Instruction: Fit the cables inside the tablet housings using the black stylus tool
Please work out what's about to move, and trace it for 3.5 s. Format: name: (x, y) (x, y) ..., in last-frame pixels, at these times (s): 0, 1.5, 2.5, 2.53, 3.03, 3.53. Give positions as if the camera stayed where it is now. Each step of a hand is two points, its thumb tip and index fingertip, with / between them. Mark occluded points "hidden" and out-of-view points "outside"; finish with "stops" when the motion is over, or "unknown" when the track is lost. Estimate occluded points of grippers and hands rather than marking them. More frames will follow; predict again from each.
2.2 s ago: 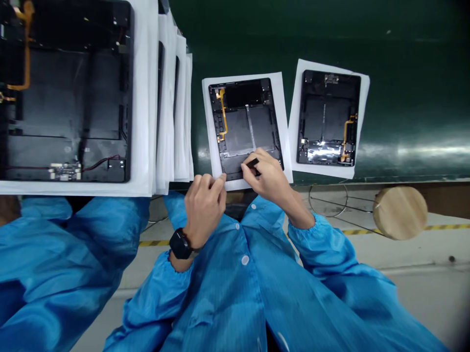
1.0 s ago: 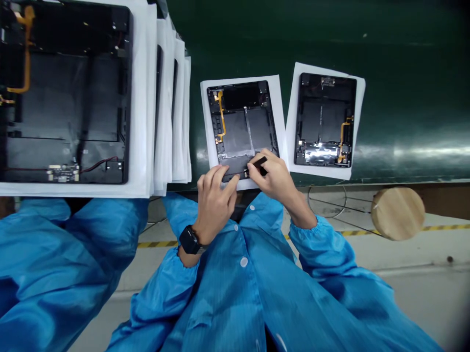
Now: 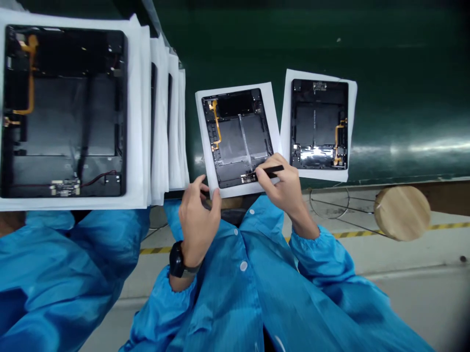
black tablet housing on white foam sheet: (238, 137) (238, 137) (241, 139) (241, 142) (239, 150) (237, 168)
black stylus tool: (270, 170) (263, 173) (286, 183) (289, 184) (302, 182) (301, 205)
left hand: (216, 190)/(208, 177) (234, 178)/(221, 165) (221, 190)/(229, 200) (221, 189)/(229, 200) (218, 198)/(225, 208) (207, 201)/(217, 197)
right hand: (259, 170)/(258, 178) (255, 170)/(253, 179) (276, 181)/(270, 182) (277, 181)/(271, 182) (285, 182)/(280, 183) (295, 205)/(288, 213)

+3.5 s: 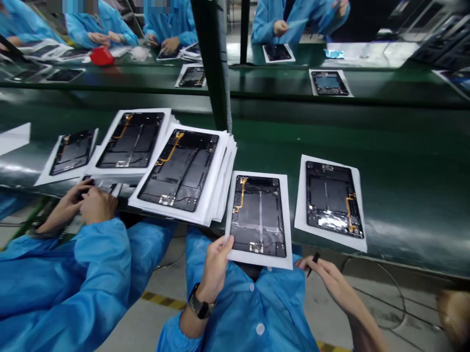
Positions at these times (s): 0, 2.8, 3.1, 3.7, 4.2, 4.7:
black tablet housing on white foam sheet: (258, 215) (178, 166) stops
black tablet housing on white foam sheet: (333, 198) (333, 198) (333, 198) (332, 202) (292, 208) (280, 220)
black stylus tool: (313, 263) (351, 145) (400, 222) (388, 242) (337, 213) (364, 276)
right hand: (307, 260)/(301, 271) (335, 143)/(325, 147) (383, 217)/(378, 224) (374, 240)/(362, 242) (326, 208)/(323, 215) (352, 263)/(340, 260)

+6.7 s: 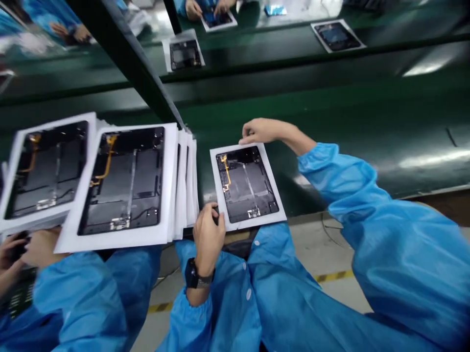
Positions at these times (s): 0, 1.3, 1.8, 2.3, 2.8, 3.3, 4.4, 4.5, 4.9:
left hand: (221, 215)/(219, 209) (257, 207)/(263, 208) (257, 209)/(264, 212) (258, 212)/(264, 213) (255, 215)/(263, 215) (258, 219)/(264, 217) (259, 212)/(259, 200) (259, 213)/(258, 199) (258, 214)/(255, 195)
right hand: (242, 147)/(248, 144) (281, 206)/(274, 207) (279, 215)/(272, 210) (277, 216)/(271, 211) (278, 215)/(271, 210) (285, 212)/(277, 210) (275, 208)/(270, 212) stops

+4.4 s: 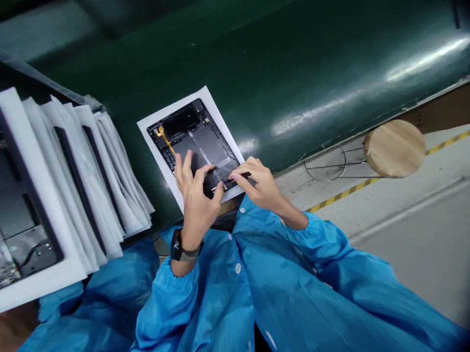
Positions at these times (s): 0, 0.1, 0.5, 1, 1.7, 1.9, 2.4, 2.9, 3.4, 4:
black stylus tool: (242, 175) (243, 175) (244, 175) (244, 175) (244, 174) (244, 173) (244, 166) (245, 164) stops
left hand: (220, 184)/(216, 170) (222, 184)/(216, 168) (222, 185)/(211, 164) (223, 185)/(210, 164) (222, 185)/(210, 163) (222, 185)/(210, 164) (223, 183)/(210, 163) (224, 182)/(210, 164) (224, 181)/(209, 163) (225, 178)/(208, 161)
right hand: (234, 175)/(231, 181) (234, 175)/(232, 182) (235, 174)/(232, 183) (235, 175)/(233, 182) (235, 174)/(233, 182) (236, 172)/(234, 181) (236, 165)/(236, 175) (237, 162)/(236, 171) stops

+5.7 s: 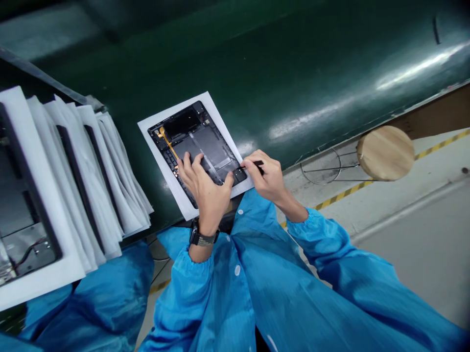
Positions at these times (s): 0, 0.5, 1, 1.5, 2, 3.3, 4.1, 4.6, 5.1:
black stylus tool: (253, 163) (251, 167) (245, 166) (247, 163) (244, 166) (230, 179) stops
left hand: (228, 174)/(204, 156) (218, 175)/(204, 159) (189, 212)/(186, 206) (197, 222)/(195, 221) (200, 216)/(202, 215) (187, 207)/(190, 209) stops
right hand: (246, 164)/(242, 171) (245, 164)/(241, 171) (238, 166)/(235, 173) (238, 162)/(236, 170) (234, 164)/(235, 172) (221, 179)/(219, 188) (216, 185)/(213, 192) (218, 185)/(216, 192) (220, 184)/(219, 191)

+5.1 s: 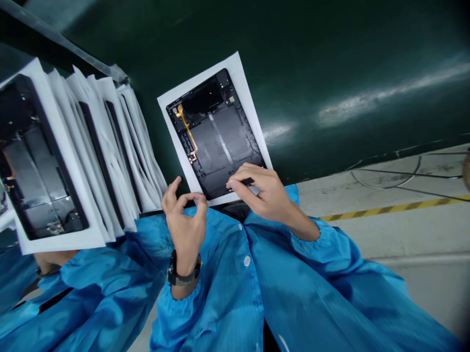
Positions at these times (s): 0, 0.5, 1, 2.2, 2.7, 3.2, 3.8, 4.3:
black stylus tool: (244, 182) (244, 182) (245, 182) (238, 183) (237, 183) (236, 183) (231, 186) hidden
right hand: (233, 185)/(231, 192) (234, 184)/(230, 191) (233, 183)/(230, 190) (225, 185)/(223, 192) (225, 184)/(223, 191) (225, 185)/(222, 192) (219, 188)/(219, 194) (206, 196)/(206, 199)

